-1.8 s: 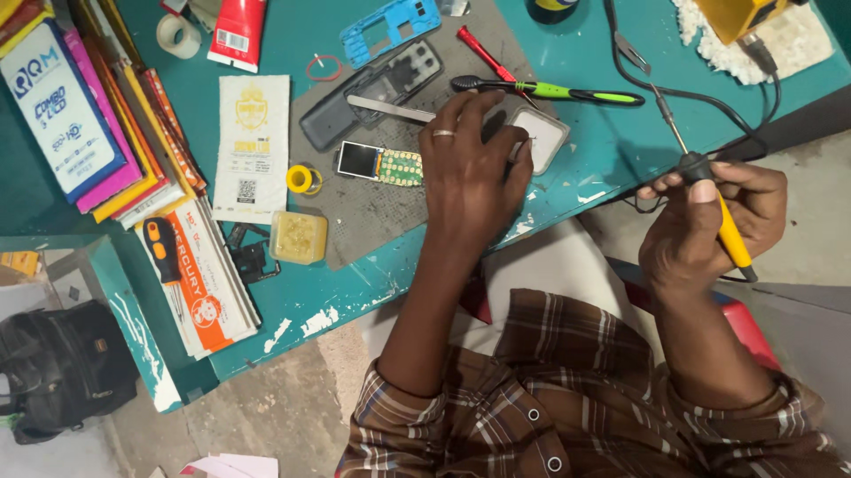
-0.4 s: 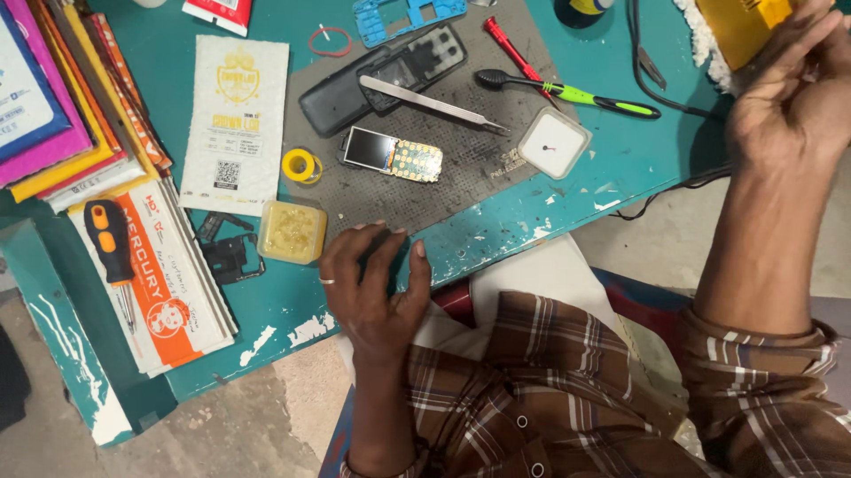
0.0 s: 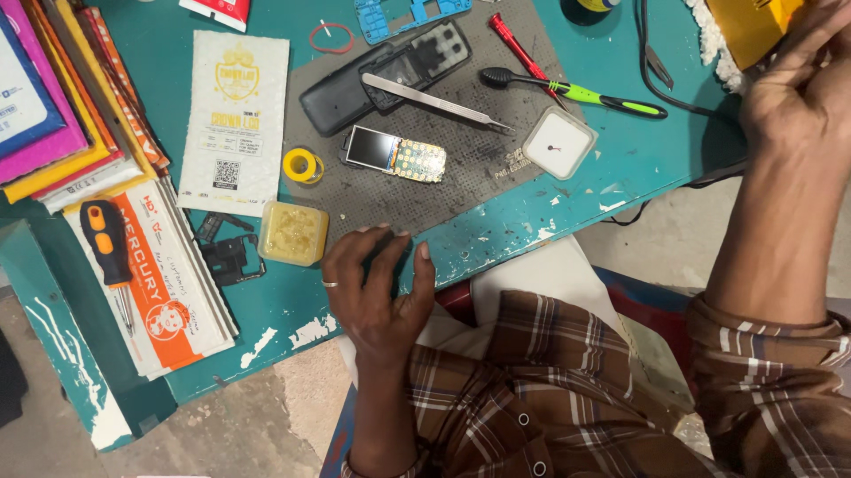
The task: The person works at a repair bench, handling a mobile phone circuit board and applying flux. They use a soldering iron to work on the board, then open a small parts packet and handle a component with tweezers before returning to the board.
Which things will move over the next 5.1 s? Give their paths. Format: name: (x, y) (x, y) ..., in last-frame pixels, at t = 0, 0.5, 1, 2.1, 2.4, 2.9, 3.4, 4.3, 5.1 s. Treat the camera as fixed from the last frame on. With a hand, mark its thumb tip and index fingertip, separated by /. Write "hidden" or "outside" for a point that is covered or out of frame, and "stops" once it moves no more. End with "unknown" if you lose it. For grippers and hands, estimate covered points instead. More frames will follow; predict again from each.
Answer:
red and white parts packet: hidden hidden hidden hidden hidden hidden (343, 10) (442, 221) (445, 225)
left hand: (419, 244)/(403, 238) (419, 242)/(404, 238) (419, 243)/(404, 239) (434, 238)/(419, 242) (433, 241)/(419, 255) (434, 244)/(419, 264) (426, 241)/(397, 244) (463, 240)/(430, 194) (465, 245)/(435, 200)
right hand: outside (835, 1)/outside (832, 19)/outside (357, 25)/(365, 17) (320, 25)/(324, 13) (313, 21)/(314, 7) (462, 13)/outside (486, 197)/(469, 185) (497, 211)/(479, 194)

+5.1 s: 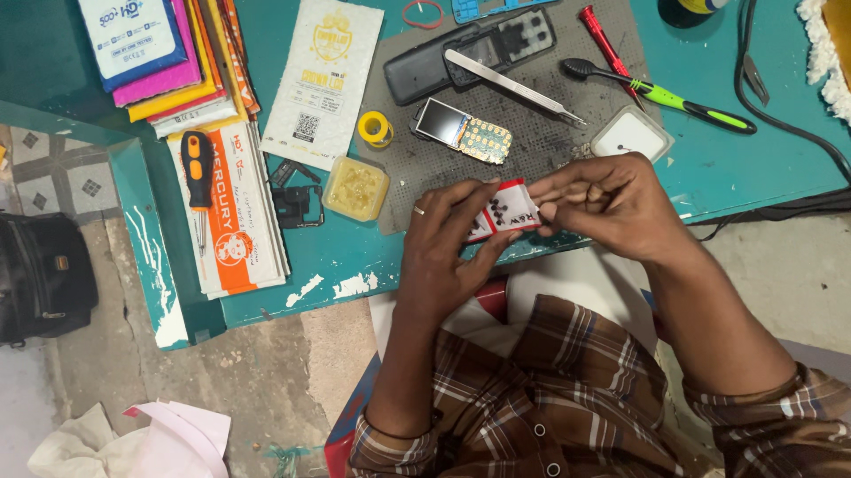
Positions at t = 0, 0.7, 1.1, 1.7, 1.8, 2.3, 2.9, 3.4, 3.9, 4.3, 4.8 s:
red and white parts packet: (499, 212) (501, 211) (499, 209) (510, 198) (513, 200) (502, 203) (508, 229) (510, 231) (517, 234) (517, 235) (489, 234)
left hand: (515, 234)/(494, 184) (517, 233)/(497, 185) (515, 233)/(493, 182) (476, 235)/(438, 184) (470, 235)/(438, 186) (520, 240)/(484, 190) (530, 257)/(505, 187) (535, 262)/(511, 188) (535, 264)/(520, 194) (537, 267)/(520, 198) (512, 256)/(487, 193)
right hand: (553, 209)/(538, 189) (543, 209)/(538, 186) (549, 207)/(538, 183) (564, 184)/(567, 158) (567, 181)/(573, 156) (550, 205)/(559, 177) (570, 221)/(556, 203) (566, 235)/(560, 205) (565, 230)/(563, 202) (562, 236)/(580, 202) (565, 150)/(570, 146)

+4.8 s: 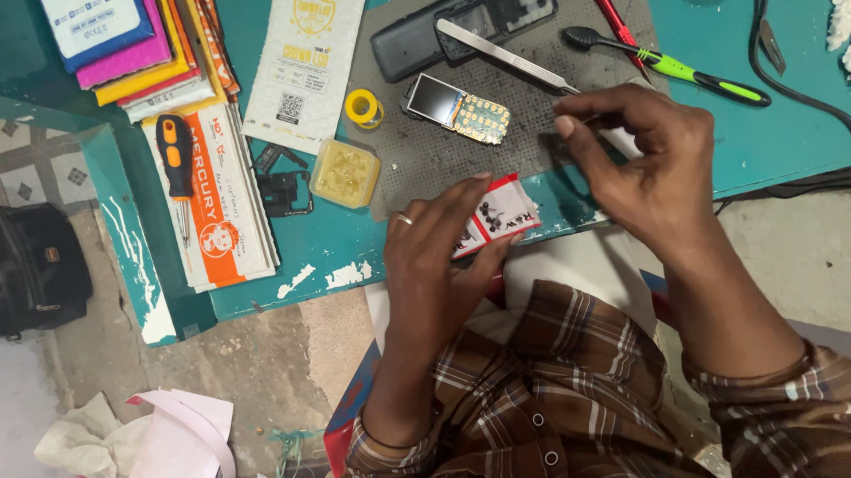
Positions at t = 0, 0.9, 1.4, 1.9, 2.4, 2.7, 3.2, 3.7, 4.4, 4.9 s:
red and white parts packet: (487, 218) (511, 227) (511, 229) (510, 205) (516, 186) (478, 212) (446, 200) (395, 192) (408, 174) (408, 168)
metal tweezers: (509, 58) (509, 58) (509, 58) (509, 58) (509, 58) (509, 58) (509, 58) (509, 58) (518, 68) (516, 81)
left hand: (511, 239)/(485, 175) (526, 260)/(511, 189) (534, 259)/(515, 186) (494, 235)/(415, 154) (456, 212)/(414, 166) (523, 236)/(455, 153) (469, 234)/(437, 148) (392, 225)/(387, 152) (379, 209)/(418, 141) (376, 196)/(412, 138)
right hand: (567, 127)/(571, 122) (553, 226)/(539, 192) (562, 235)/(542, 192) (568, 193)/(571, 165) (576, 177)/(581, 158) (557, 199)/(548, 170) (603, 147)/(591, 123) (671, 56)/(667, 35) (554, 82)/(554, 52) (542, 98)/(554, 85)

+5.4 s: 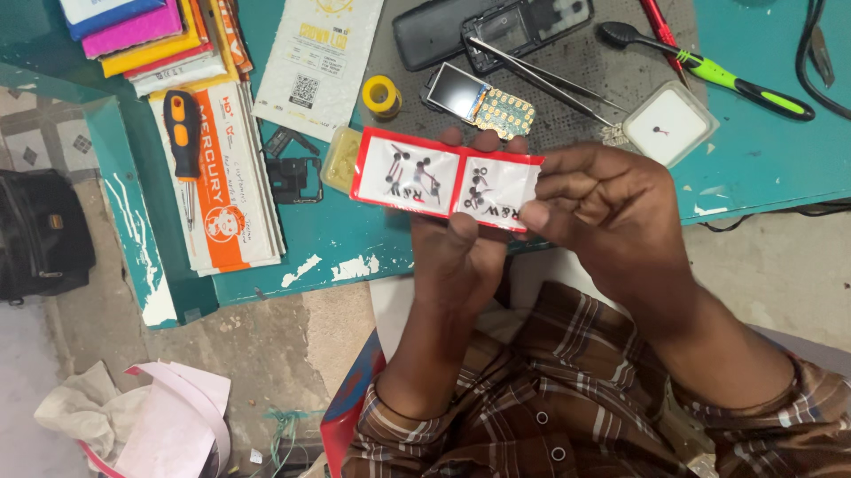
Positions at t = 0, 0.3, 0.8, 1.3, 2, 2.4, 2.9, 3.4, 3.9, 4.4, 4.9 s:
red and white parts packet: (449, 179) (482, 164) (494, 154) (501, 153) stops
left hand: (461, 221)/(453, 131) (506, 206)/(486, 165) (453, 157)/(473, 104) (527, 178)/(494, 130) (506, 173)/(494, 158) (505, 173)/(490, 158) (506, 173)/(493, 157) (507, 174)/(493, 157) (505, 173)/(491, 156) (519, 181)/(494, 156) (525, 179)/(501, 154)
right hand: (535, 212)/(531, 178) (541, 195)/(546, 167) (540, 184)/(553, 185) (559, 174)/(562, 171) (571, 188)/(569, 137) (579, 183)/(572, 142) (583, 178)/(576, 149) (585, 179)/(578, 151) (578, 174)/(581, 142) (565, 175)/(575, 144) (570, 173)/(577, 154)

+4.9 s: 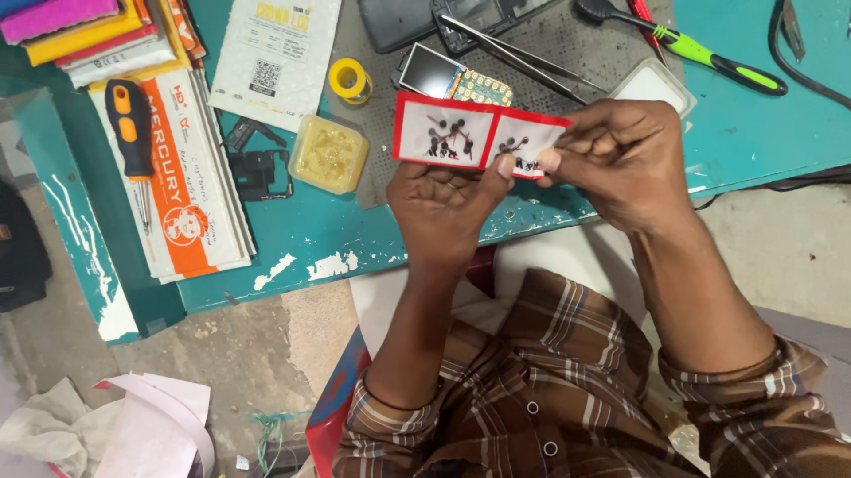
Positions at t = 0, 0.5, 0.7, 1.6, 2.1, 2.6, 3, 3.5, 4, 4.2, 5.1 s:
red and white parts packet: (481, 137) (484, 140) (478, 161) (472, 181) (470, 177) (475, 175) (482, 181) (417, 205) (397, 249) (406, 248) hidden
left hand: (504, 164)/(479, 139) (514, 165)/(492, 135) (527, 216)/(476, 113) (527, 200)/(488, 141) (511, 185)/(492, 135) (521, 177)/(494, 110) (526, 190)/(497, 105) (464, 201)/(421, 143) (438, 241)/(399, 192) (453, 244)/(413, 195) (474, 198)/(445, 182)
right hand: (550, 157)/(556, 136) (551, 145)/(572, 131) (549, 160)/(572, 147) (544, 175)/(539, 156) (541, 174)/(538, 157) (549, 179)/(538, 158) (555, 195)/(544, 172) (591, 158)/(599, 150) (548, 145)/(556, 136) (612, 137)/(623, 133) unknown

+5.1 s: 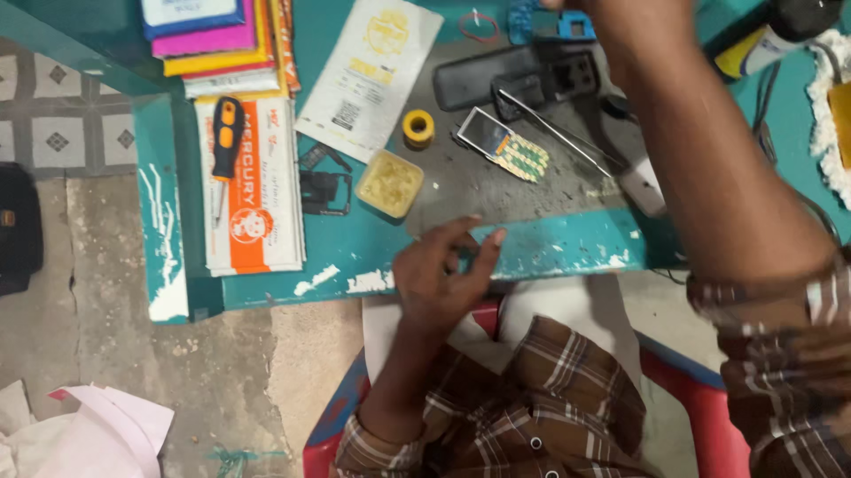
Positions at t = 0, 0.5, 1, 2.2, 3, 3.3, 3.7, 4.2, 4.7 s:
yellow-handled soldering iron: hidden hidden hidden hidden (625, 263) (681, 277) (713, 274) (734, 200) (704, 201)
left hand: (503, 242)/(481, 225) (508, 243)/(496, 244) (485, 238)/(466, 233) (485, 246)/(477, 248) (639, 308)/(649, 301) (693, 339)/(689, 326) (660, 319)/(655, 295) (561, 207)/(545, 200) (552, 212)/(543, 202)

